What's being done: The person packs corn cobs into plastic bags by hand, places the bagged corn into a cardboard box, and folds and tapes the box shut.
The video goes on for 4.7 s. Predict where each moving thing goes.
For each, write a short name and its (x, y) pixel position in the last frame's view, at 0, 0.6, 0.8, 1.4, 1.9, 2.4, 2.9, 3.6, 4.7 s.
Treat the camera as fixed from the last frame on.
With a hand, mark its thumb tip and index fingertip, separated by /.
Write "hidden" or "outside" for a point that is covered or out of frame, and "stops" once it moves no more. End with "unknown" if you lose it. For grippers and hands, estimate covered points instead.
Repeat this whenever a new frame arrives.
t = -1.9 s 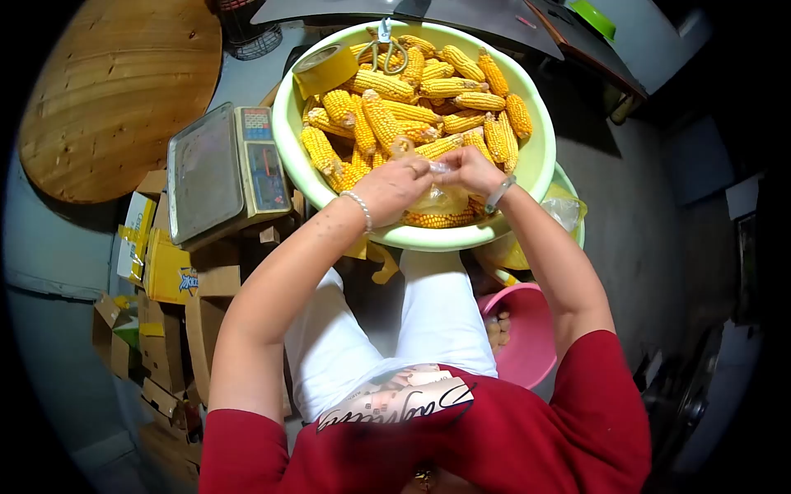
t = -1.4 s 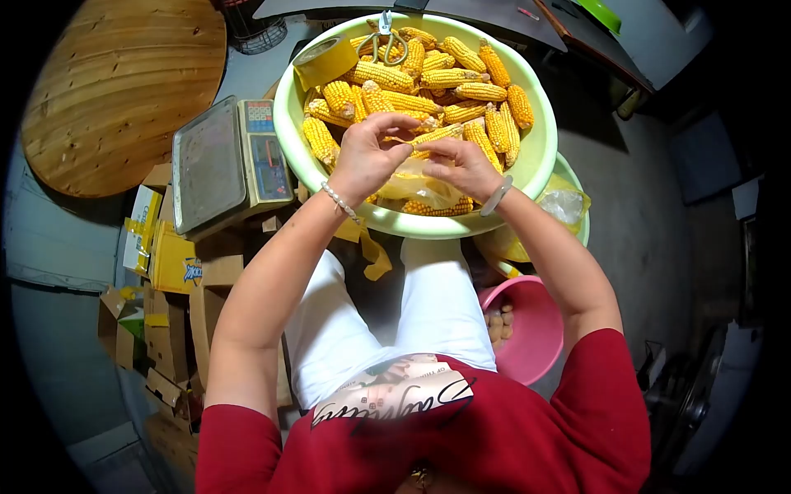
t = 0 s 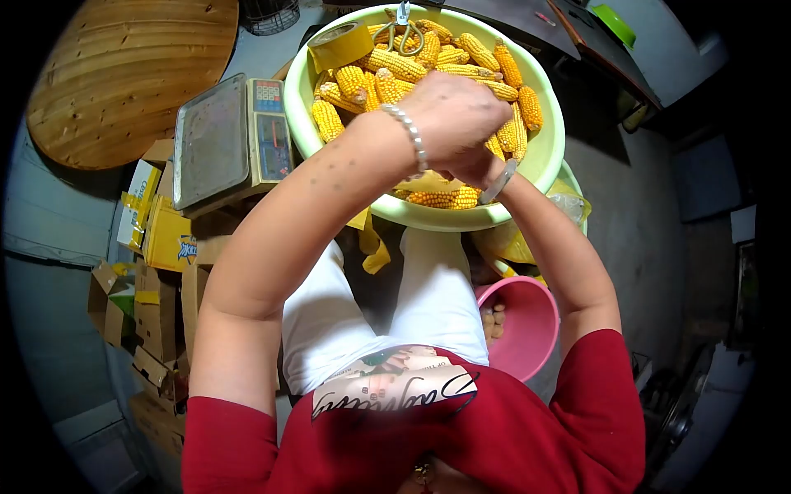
clear plastic bag with a corn cob inside: (429, 182) (420, 170) (436, 175) (421, 175) (418, 173) (415, 170) (427, 179) (291, 152) (226, 324)
left hand: (477, 137)/(489, 120) (413, 139)/(417, 121) (443, 166)/(447, 124) (424, 149)/(436, 140) (408, 143)/(410, 140) (415, 137)/(410, 130) (435, 166)/(434, 154) (302, 107)/(302, 113) (223, 324)/(225, 327)
right hand: (420, 158)/(418, 150) (449, 135)/(430, 147) (442, 140)/(427, 149) (447, 148)/(442, 146) (443, 159)/(433, 150) (436, 143)/(431, 132) (424, 150)/(421, 147) (471, 166)/(466, 165) (477, 166)/(474, 164)

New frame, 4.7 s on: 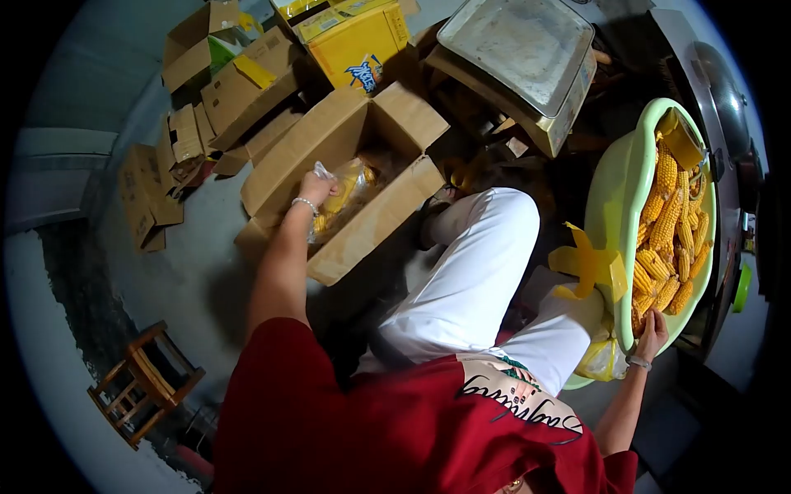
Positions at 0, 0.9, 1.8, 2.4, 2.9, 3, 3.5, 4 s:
clear plastic bag with a corn cob inside: (344, 185) (358, 168) (359, 173) (350, 181) (401, 275) stops
left hand: (335, 179)/(334, 184) (350, 177)/(350, 176) (331, 193)/(330, 195) (340, 210)/(340, 210) (378, 156)/(382, 150) (418, 151)/(422, 144) (540, 232)/(541, 230) (553, 238)/(549, 237)
right hand: (652, 312)/(651, 308) (649, 314)/(648, 311) (648, 313)/(647, 310) (648, 314)/(647, 311) (654, 315)/(653, 312) (658, 317)/(656, 315) (640, 386)/(635, 384) (602, 364)/(601, 369)

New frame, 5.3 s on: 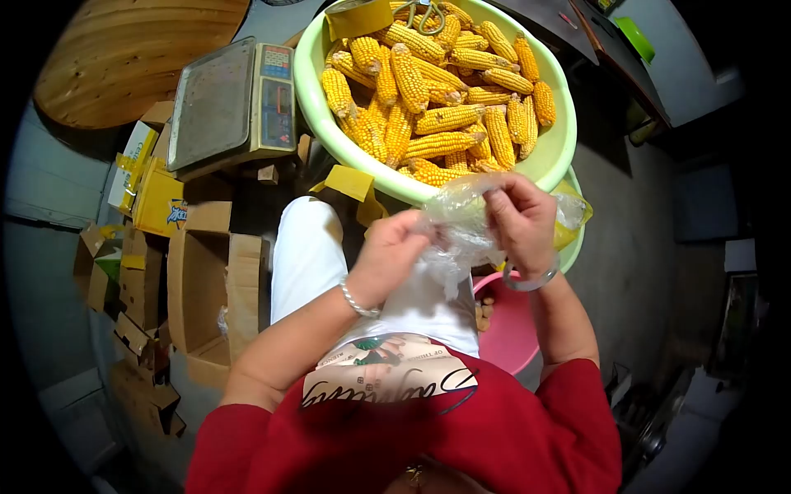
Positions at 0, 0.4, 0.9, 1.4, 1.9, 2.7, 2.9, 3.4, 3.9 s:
clear plastic bag: (460, 225) (419, 208) (394, 204) (418, 229) (403, 210) (416, 168) (422, 152) (414, 142) (420, 143)
left hand: (438, 236)/(443, 219) (363, 214)/(370, 219) (384, 225)/(383, 229) (383, 201)/(378, 195) (373, 188)/(370, 187) (374, 167)/(370, 164) (359, 163)/(358, 147) (365, 119)/(370, 119) (381, 121)/(373, 110)
right hand: (486, 191)/(482, 189) (489, 210)/(505, 177) (444, 208)/(432, 199) (451, 197)/(427, 184) (399, 233)/(387, 204) (434, 176)/(462, 163) (453, 164)/(483, 166) (455, 162)/(470, 151) (452, 174)/(446, 144)

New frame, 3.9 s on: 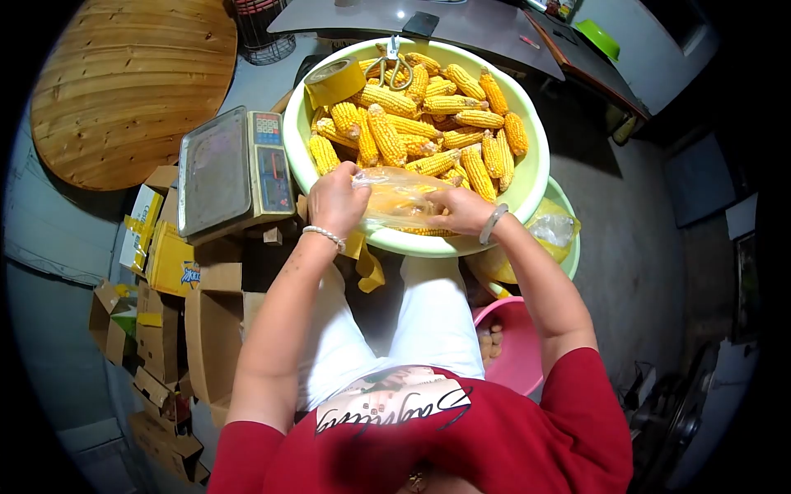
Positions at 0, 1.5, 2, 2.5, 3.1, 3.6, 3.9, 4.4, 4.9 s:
clear plastic bag: (400, 199) (406, 197) (388, 195) (388, 188) (401, 193) (402, 196) (404, 195) (407, 187) (384, 154)
yellow corn cob: (386, 135) (399, 168) (383, 187) (385, 202) (394, 203) (394, 205) (400, 203) (412, 197) (383, 152)
left hand: (364, 186)/(356, 176) (368, 164)/(360, 173) (364, 170)/(357, 173) (360, 170)/(354, 171) (352, 201)/(349, 187) (342, 178)/(339, 176) (351, 161)/(349, 164) (356, 146)/(360, 144) (343, 106)/(348, 95)
right hand: (432, 222)/(424, 195) (420, 187)/(396, 158) (403, 196)/(386, 175) (421, 183)/(411, 166) (447, 179)/(451, 177) (449, 181)/(456, 184) (447, 173)/(457, 183) (456, 154)/(459, 168) (428, 98)/(431, 114)

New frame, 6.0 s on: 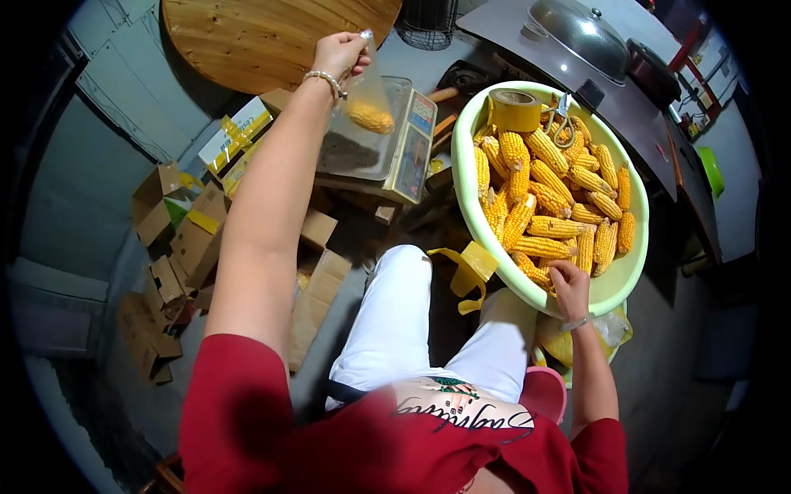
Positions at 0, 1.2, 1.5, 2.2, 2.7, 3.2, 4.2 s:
clear plastic bag: (366, 99) (337, 130) (351, 127) (352, 145) stops
yellow corn cob: (370, 117) (347, 123) (352, 121) (343, 127) stops
left hand: (368, 35)/(367, 45) (360, 143)/(348, 139) (376, 133)/(367, 134) (404, 197)/(394, 178) (429, 265)/(429, 263) (428, 268)/(430, 265) (410, 267)/(407, 269)

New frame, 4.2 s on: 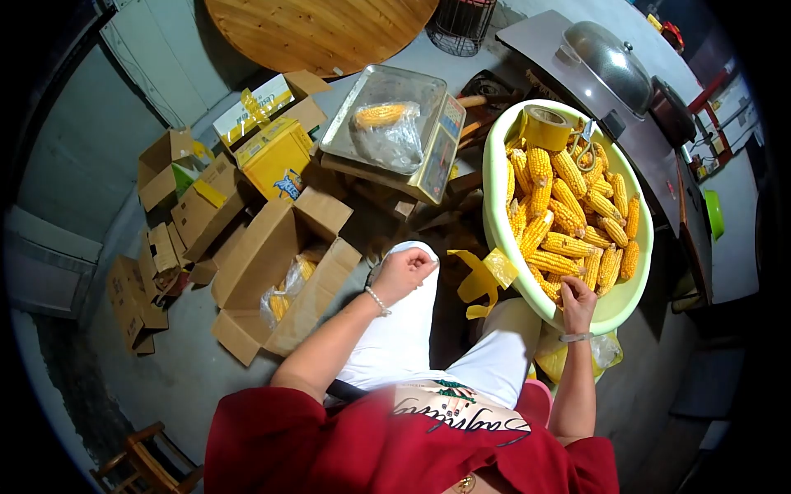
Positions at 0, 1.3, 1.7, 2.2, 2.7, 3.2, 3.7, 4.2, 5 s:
clear plastic bag: (387, 135) (395, 127) (405, 129) (386, 113) (482, 142) (594, 254) (570, 278) stops
yellow corn cob: (382, 115) (384, 114) (384, 119) (384, 126) (470, 169) (579, 275) (563, 280) stops
left hand: (434, 266)/(429, 267) (399, 155)/(407, 156) (412, 117)/(410, 113) (401, 65)/(402, 65) (534, 85)/(537, 73) (653, 225)/(657, 216) (604, 262)/(611, 246) (592, 256)/(594, 253) (577, 266)/(593, 260)
right hand: (563, 283)/(562, 279) (564, 284)/(563, 280) (564, 283)/(563, 279) (564, 284)/(562, 280) (573, 223)/(604, 183) (626, 238)/(617, 227) (595, 262)/(585, 262) stops

